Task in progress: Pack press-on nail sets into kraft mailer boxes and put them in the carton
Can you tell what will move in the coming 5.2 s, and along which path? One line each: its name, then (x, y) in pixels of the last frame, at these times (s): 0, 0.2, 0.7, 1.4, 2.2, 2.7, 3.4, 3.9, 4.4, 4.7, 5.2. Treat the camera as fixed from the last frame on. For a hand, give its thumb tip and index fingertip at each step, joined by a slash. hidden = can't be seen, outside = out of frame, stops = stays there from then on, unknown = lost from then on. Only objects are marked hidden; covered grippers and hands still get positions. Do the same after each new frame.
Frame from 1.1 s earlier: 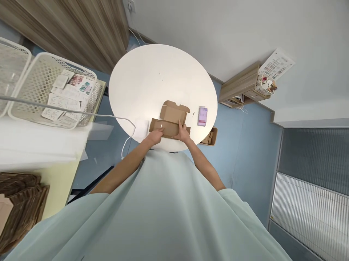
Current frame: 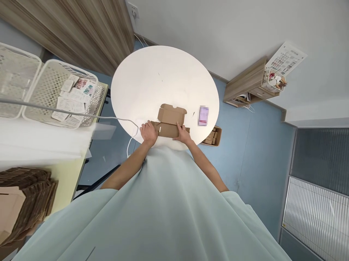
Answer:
white foam-wrapped packet: (141, 127) (141, 127) (141, 127) (141, 127) (141, 127) (141, 127) (137, 126) (139, 124) (161, 129) (171, 130) (176, 130)
left hand: (156, 130)/(150, 122) (156, 129)/(155, 126) (163, 131)/(158, 129) (159, 134)/(158, 134) (161, 135)/(160, 134) (160, 132)/(160, 137) (145, 130)/(136, 126) (145, 129)/(141, 122) (163, 127)/(165, 122) (168, 126)/(163, 121) (166, 130)/(167, 126)
right hand: (172, 140)/(177, 121) (172, 140)/(177, 122) (173, 141)/(176, 122) (188, 133)/(192, 128) (178, 133)/(180, 134) (182, 133)/(181, 134) (183, 132)/(185, 134) (179, 133)/(180, 136) (169, 125)/(171, 116) (177, 131)/(176, 126) (177, 132)/(175, 129)

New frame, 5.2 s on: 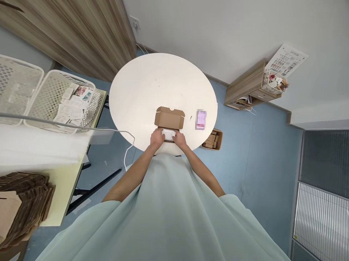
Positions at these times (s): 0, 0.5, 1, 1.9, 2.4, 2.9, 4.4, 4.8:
kraft mailer box: (169, 125) (169, 126) (169, 122) (169, 127) (169, 130) (170, 131) (174, 135) (174, 135)
left hand: (163, 135)/(164, 130) (161, 119)/(152, 110) (162, 118)/(156, 107) (156, 133)/(156, 123) (156, 139)/(161, 136) (158, 138)/(159, 132) (163, 132)/(162, 133) (163, 135)/(161, 135)
right hand: (174, 137)/(173, 134) (180, 121)/(184, 117) (179, 118)/(184, 111) (180, 137)/(182, 130) (179, 142)/(177, 137) (178, 141)/(177, 138) unknown

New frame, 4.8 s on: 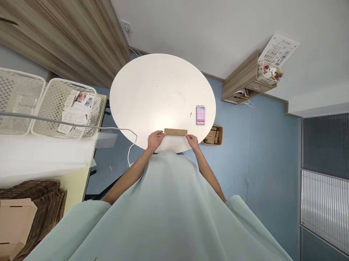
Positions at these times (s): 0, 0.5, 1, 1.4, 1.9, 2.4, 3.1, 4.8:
kraft mailer box: (176, 132) (176, 132) (180, 133) (179, 134) (188, 136) (205, 147) (224, 149) (209, 133)
left hand: (165, 133)/(164, 133) (165, 132)/(165, 132) (172, 140)/(171, 139) (172, 140)/(170, 140) (179, 142)/(177, 142) (195, 152)/(194, 150) (214, 154)/(212, 152) (208, 134)/(206, 132)
right hand: (185, 134)/(185, 136) (185, 133)/(185, 133) (190, 139)/(189, 137) (189, 138)/(189, 138) (197, 139)/(198, 139) (214, 154)/(215, 151) (233, 156)/(232, 152) (210, 131)/(208, 129)

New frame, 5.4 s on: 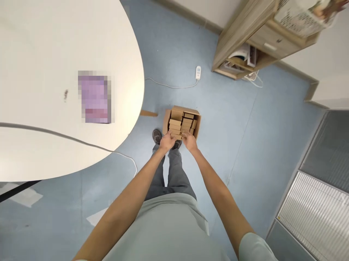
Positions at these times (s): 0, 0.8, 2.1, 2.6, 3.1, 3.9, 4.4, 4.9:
left hand: (174, 138)/(173, 132) (158, 181)/(160, 163) unknown
right hand: (184, 138)/(180, 133) (180, 177)/(178, 176) outside unknown

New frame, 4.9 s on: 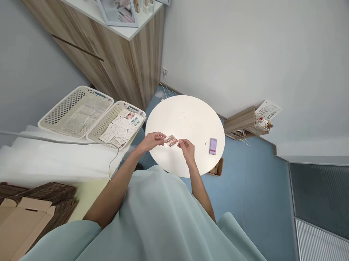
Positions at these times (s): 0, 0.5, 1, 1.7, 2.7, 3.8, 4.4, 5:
card of reddish-brown press-on nails: (171, 141) (176, 142) (176, 143) (176, 143) (173, 147) (176, 146) (179, 147) (177, 143)
left hand: (169, 141)/(165, 138) (174, 138)/(176, 135) (177, 139)/(177, 135) (172, 137)/(171, 132) (176, 144)/(172, 136) (173, 142)/(172, 144) (175, 150)/(170, 146) (178, 150)/(175, 140)
right hand: (180, 140)/(178, 142) (182, 145)/(179, 149) (177, 147)/(177, 149) (182, 145)/(182, 148) (172, 153)/(172, 154) (183, 149)/(180, 150) (185, 144)/(185, 143) (183, 142)/(182, 142)

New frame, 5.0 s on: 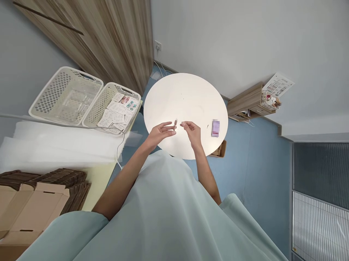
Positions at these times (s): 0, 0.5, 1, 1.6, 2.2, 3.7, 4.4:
card of reddish-brown press-on nails: (176, 125) (177, 124) (176, 125) (177, 127) (178, 128) (160, 133) hidden
left hand: (177, 132)/(174, 123) (174, 129)/(170, 121) (173, 126)/(169, 125) (171, 121)/(170, 130) (175, 124)/(173, 123) (146, 140)/(146, 140) (118, 144)/(118, 140)
right hand: (182, 123)/(181, 124) (182, 122)/(181, 126) (183, 122)/(183, 125) (184, 124)/(183, 126) (183, 135)/(183, 133) (160, 137)/(158, 125) (128, 134)/(126, 127)

